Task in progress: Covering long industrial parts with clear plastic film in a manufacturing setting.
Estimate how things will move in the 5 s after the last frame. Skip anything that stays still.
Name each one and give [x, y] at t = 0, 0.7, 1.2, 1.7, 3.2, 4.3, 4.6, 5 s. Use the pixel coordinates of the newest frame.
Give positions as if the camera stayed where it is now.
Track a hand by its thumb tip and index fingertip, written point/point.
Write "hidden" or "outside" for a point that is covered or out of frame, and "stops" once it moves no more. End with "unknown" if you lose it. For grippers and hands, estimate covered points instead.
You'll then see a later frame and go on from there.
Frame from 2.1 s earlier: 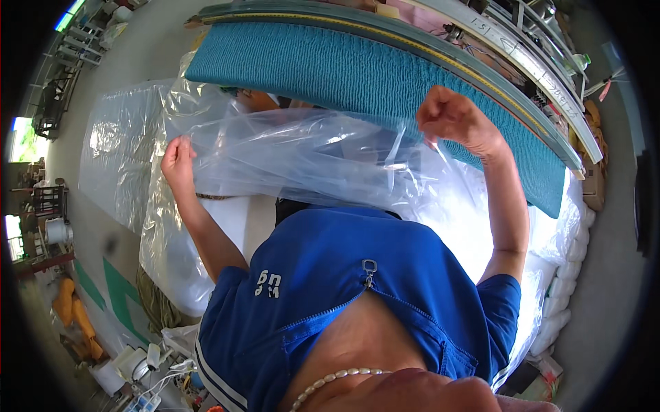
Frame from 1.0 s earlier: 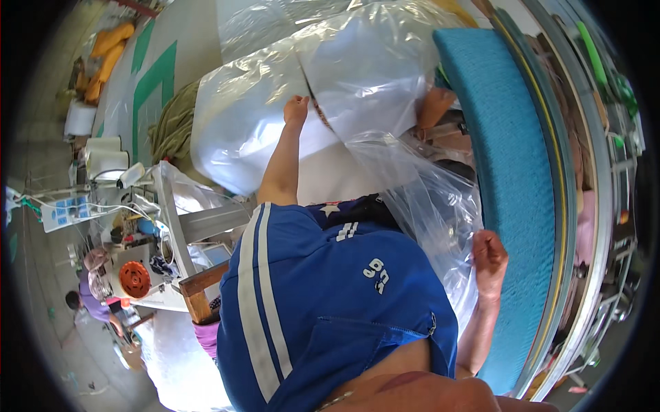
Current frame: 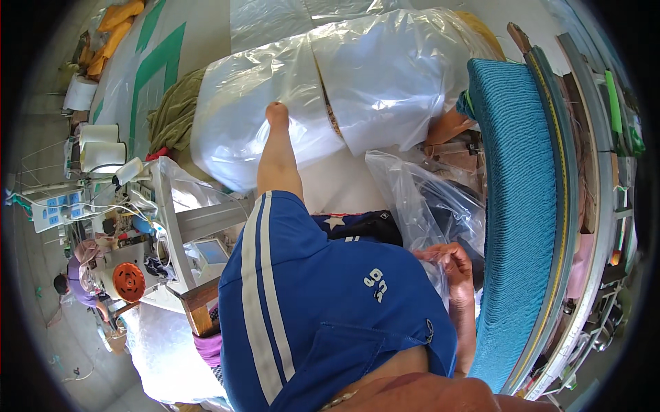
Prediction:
large clear plastic sheet: [431, 211] [438, 269] [438, 269] [438, 269] [438, 269] [442, 308] [446, 377] outside
clear plastic film sheet: [315, 93] [434, 143] [457, 186] [474, 170] [493, 306] [493, 261] stops
left hand: [281, 103]/[282, 102] [491, 167]/[494, 170] [407, 45]/[412, 48] [477, 7]/[474, 4] [537, 110]/[537, 80] [489, 231]/[497, 223] [419, 284]/[439, 281] [432, 326]/[451, 323]
right hand: [443, 256]/[436, 256] [504, 184]/[503, 179] [483, 211]/[492, 201] [456, 219]/[463, 212] [467, 399]/[472, 405] [414, 334]/[425, 326] outside outside

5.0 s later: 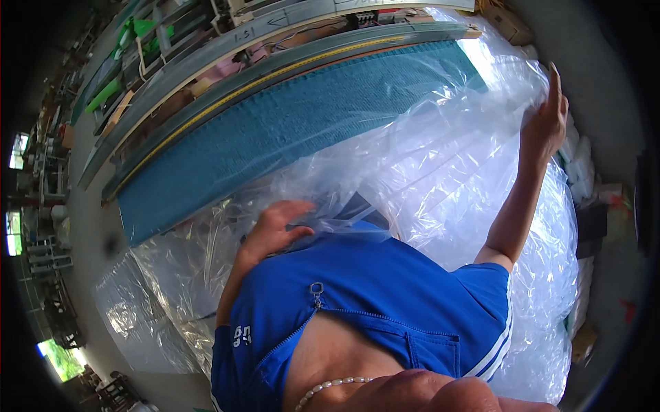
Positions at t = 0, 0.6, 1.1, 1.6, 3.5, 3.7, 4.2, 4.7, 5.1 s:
large clear plastic sheet: [412, 170] [363, 140] [354, 135] [365, 135] [369, 141] [363, 146] [361, 137] [318, 167] [247, 211]
left hand: [313, 230]/[308, 204] [256, 120]/[250, 124] [258, 119]/[253, 121] [279, 141]/[275, 117] [254, 125]/[259, 124] [262, 214]/[268, 213] [273, 210]/[277, 198] [251, 231]/[238, 221] [115, 288]/[113, 289]
right hand: [547, 104]/[549, 66] [498, 95]/[488, 71] [442, 68]/[444, 57] [459, 77]/[456, 81] [462, 61]/[462, 58] [462, 60]/[460, 56] [461, 58]/[464, 54] [475, 59]/[477, 58] [461, 55]/[464, 51]

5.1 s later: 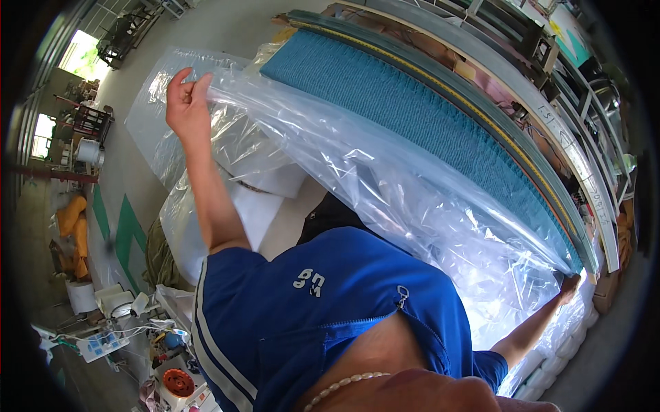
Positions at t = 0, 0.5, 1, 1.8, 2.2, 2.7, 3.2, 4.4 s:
large clear plastic sheet: [392, 185] [378, 166] [394, 180] [408, 184] [409, 188] [481, 214] [486, 219] [510, 223]
left hand: [218, 84]/[213, 79] [162, 80]/[172, 73] [267, 54]/[257, 46] [328, 65]/[325, 60] [331, 71]/[330, 66] [270, 19]/[272, 17] [258, 27]/[257, 26] [264, 8]/[262, 7]
right hand: [572, 275]/[575, 275] [570, 281]/[575, 282] [567, 296]/[569, 294] [565, 340]/[567, 339] [566, 343]/[567, 339] [585, 331]/[586, 326] [597, 300]/[595, 299] [604, 328]/[603, 324]

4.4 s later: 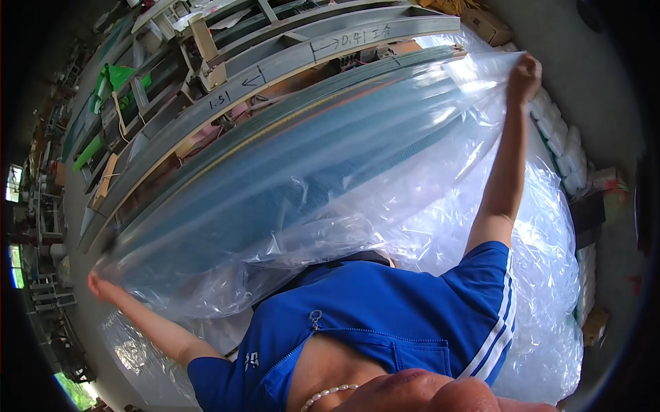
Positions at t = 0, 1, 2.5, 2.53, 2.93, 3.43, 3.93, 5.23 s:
large clear plastic sheet: [309, 191] [241, 219] [268, 237] [267, 238] [232, 248] [330, 179] [363, 157] [291, 173]
left hand: [95, 271]/[94, 271] [112, 250]/[112, 253] [187, 195]/[193, 199] [186, 199]/[192, 203] [158, 227]/[150, 223] [153, 264]/[141, 266] [144, 254]/[136, 252] [152, 298]/[127, 281]
right hand: [519, 54]/[513, 55] [454, 49]/[458, 49] [482, 98]/[481, 88] [443, 93]/[439, 80] [221, 189]/[228, 187] [395, 103]/[395, 101] [412, 81]/[411, 77] [418, 77]/[418, 74]

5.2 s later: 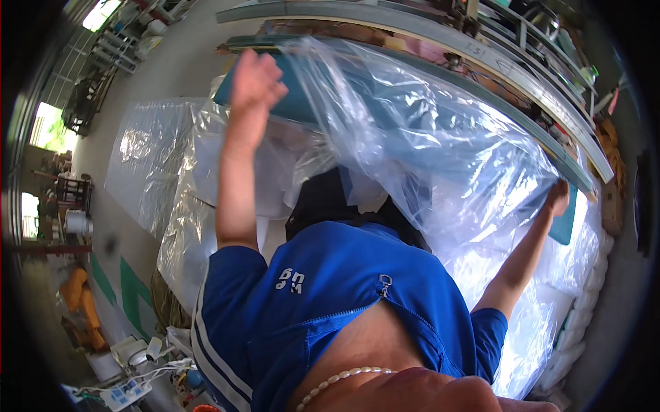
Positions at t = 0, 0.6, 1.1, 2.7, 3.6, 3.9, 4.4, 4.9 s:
large clear plastic sheet: [423, 144] [400, 146] [378, 157] [381, 175] [432, 132] [442, 135] [405, 162] [387, 148]
left hand: [275, 92]/[260, 63] [222, 125]/[229, 131] [182, 130]/[191, 130] [271, 84]/[271, 75] [170, 38]/[167, 39] [182, 47]/[180, 47] [198, 79]/[197, 77] [246, 48]/[244, 48]
right hand: [559, 179]/[559, 178] [562, 181]/[563, 184] [561, 185]/[562, 184] [585, 250]/[588, 247] [631, 203]/[632, 201] [636, 208]/[637, 206] [579, 171]/[579, 169] [581, 178]/[583, 177]

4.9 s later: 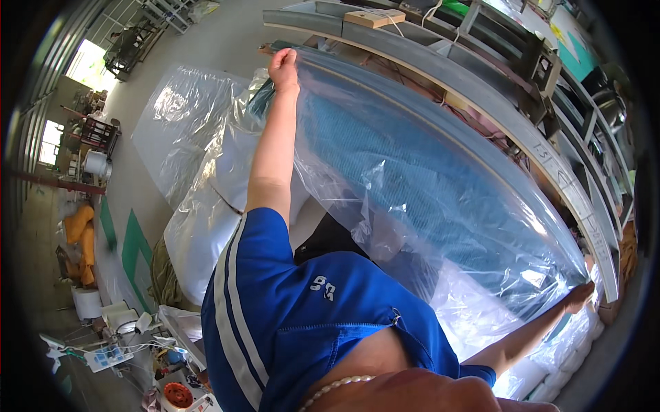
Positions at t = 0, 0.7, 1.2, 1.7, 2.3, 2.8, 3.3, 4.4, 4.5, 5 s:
large clear plastic sheet: [418, 196] [414, 197] [421, 236] [437, 248] [453, 373] [466, 366] hidden hidden hidden hidden
clear plastic film sheet: hidden hidden hidden hidden hidden [241, 197] [238, 183] [223, 173] [220, 173] [230, 170]
left hand: [294, 52]/[292, 51] [289, 47]/[283, 53] [230, 89]/[233, 83] [365, 193]/[368, 186] [418, 245]/[429, 234] [345, 181]/[345, 174] [277, 171]/[277, 177] [214, 140]/[217, 143] [214, 132]/[216, 136] [189, 3]/outside
right hand: [590, 283]/[592, 282] [589, 288]/[588, 293] [511, 366]/[514, 368] [443, 289]/[443, 288] outside outside [410, 200]/[411, 185] [345, 197]/[342, 186] [324, 192]/[324, 179] [300, 180]/[296, 172]

